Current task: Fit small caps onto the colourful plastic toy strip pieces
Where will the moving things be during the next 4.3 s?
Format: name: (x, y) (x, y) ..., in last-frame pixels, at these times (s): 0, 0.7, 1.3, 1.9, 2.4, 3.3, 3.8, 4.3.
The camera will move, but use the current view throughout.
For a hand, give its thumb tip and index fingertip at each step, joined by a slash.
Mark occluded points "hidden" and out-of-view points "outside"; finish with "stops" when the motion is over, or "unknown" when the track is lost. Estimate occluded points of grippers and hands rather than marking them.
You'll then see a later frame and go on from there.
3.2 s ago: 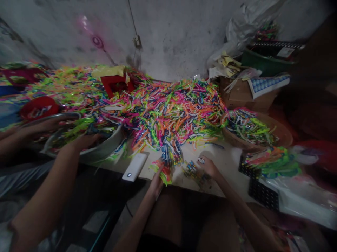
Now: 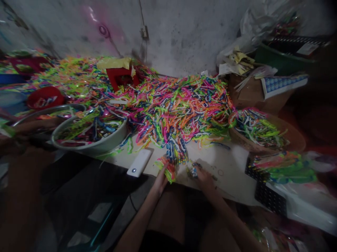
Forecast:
bundle of colourful plastic strips: (168, 169) (167, 169) (167, 169) (168, 170) (177, 175) (206, 233) (205, 236) (195, 235)
bunch of small caps: (194, 171) (194, 166) (201, 163) (198, 167) (208, 168) (258, 216) (249, 217) (229, 218)
left hand: (168, 162)/(170, 161) (133, 145)/(139, 145) (168, 163)/(171, 161) (169, 163)/(171, 162) (180, 173)/(179, 169) (210, 209)/(220, 208) (212, 216)/(220, 219) (204, 222)/(213, 223)
right hand: (197, 176)/(193, 167) (195, 169)/(194, 165) (200, 167)/(201, 164) (202, 173)/(199, 168) (202, 167)/(203, 169) (242, 225)/(238, 203) (238, 231)/(229, 210) (221, 235)/(211, 223)

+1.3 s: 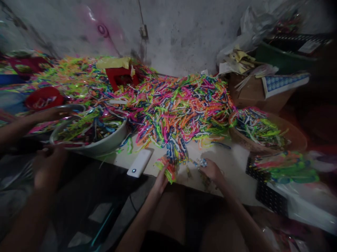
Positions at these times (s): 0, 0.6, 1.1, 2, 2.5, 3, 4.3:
bundle of colourful plastic strips: (167, 169) (168, 170) (177, 176) (207, 236) (206, 238) (196, 237) (165, 192)
bunch of small caps: (201, 163) (198, 168) (208, 169) (259, 218) (250, 219) (230, 220) (194, 158)
left hand: (168, 164)/(171, 162) (169, 164)/(171, 162) (180, 174)/(179, 170) (211, 211)/(221, 210) (212, 218)/(221, 221) (205, 224)/(214, 225) (173, 179)/(172, 180)
right hand: (201, 167)/(201, 165) (203, 173)/(199, 168) (202, 168)/(203, 169) (243, 227)/(239, 204) (239, 234)/(230, 212) (223, 237)/(212, 225) (188, 159)/(189, 158)

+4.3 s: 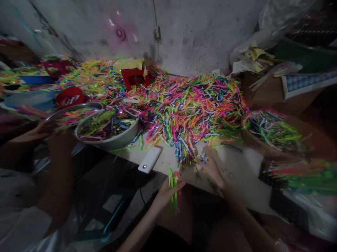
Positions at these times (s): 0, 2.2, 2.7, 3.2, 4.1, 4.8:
bundle of colourful plastic strips: (174, 189) (202, 200) (210, 213) (203, 206) (211, 217) (232, 232)
bunch of small caps: (204, 158) (210, 186) (211, 184) (219, 191) (240, 209) (250, 221)
left hand: (182, 177)/(182, 178) (198, 203)/(203, 185) (202, 206)/(209, 191) (195, 203)/(206, 193) (214, 208)/(222, 200) (229, 216)/(238, 207)
right hand: (198, 159)/(199, 158) (211, 195)/(208, 186) (213, 190)/(211, 182) unknown

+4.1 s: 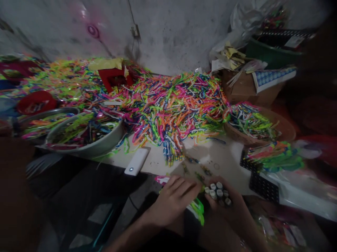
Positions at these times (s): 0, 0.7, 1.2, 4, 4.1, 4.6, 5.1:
bundle of colourful plastic strips: (192, 204) (208, 213) (203, 205) hidden (192, 198) (206, 212) (205, 211)
bunch of small caps: (218, 193) (226, 202) (229, 196) (220, 174) (220, 183) (225, 199) (222, 200)
left hand: (194, 195)/(202, 187) (206, 200)/(214, 191) (200, 193)/(213, 187) unknown
right hand: (208, 195)/(208, 189) (226, 204)/(220, 197) (219, 199)/(218, 196) (213, 175)/(215, 170) (212, 186)/(213, 177) (224, 200)/(218, 187) (226, 204)/(216, 192)

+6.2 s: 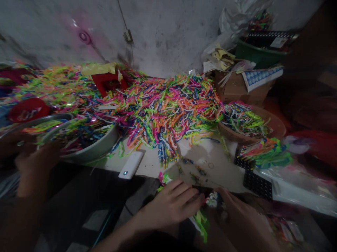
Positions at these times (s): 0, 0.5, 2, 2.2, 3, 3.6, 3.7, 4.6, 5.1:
bundle of colourful plastic strips: (197, 218) (198, 217) hidden (183, 206) (187, 204) (195, 203) (196, 204) (191, 199) (182, 187)
bunch of small caps: (215, 202) (212, 203) (231, 148) (232, 148) (212, 193) (211, 194) (211, 195) (209, 201) (234, 152)
right hand: (220, 207)/(212, 197) (219, 210)/(207, 196) (226, 152)/(230, 149) (227, 154)/(231, 151) (206, 193)/(204, 185) (214, 198)/(206, 182) (215, 199)/(205, 182) (207, 203)/(204, 203) (230, 153)/(233, 155)

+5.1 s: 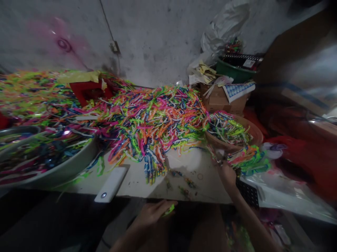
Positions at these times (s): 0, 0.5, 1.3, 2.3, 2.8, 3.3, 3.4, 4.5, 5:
bundle of colourful plastic strips: (168, 209) (163, 203) (162, 197) (160, 205) (212, 155) stops
bunch of small caps: (221, 161) (223, 163) (196, 204) (194, 209) (221, 166) (218, 162) (210, 170) stops
dark blue plastic strip: (197, 148) (197, 148) (197, 148) (197, 148) (197, 148) hidden hidden hidden (194, 138)
left hand: (170, 212)/(177, 203) (165, 206)/(169, 201) (177, 202)/(183, 194) (182, 211)/(185, 206) (174, 191)/(178, 184) (197, 151)/(201, 148) (196, 147)/(200, 144) unknown
right hand: (218, 162)/(221, 164) (216, 166)/(219, 165) (190, 201)/(186, 196) (192, 211)/(187, 212) (216, 167)/(218, 168) (217, 163)/(214, 162) (208, 168)/(206, 169) stops

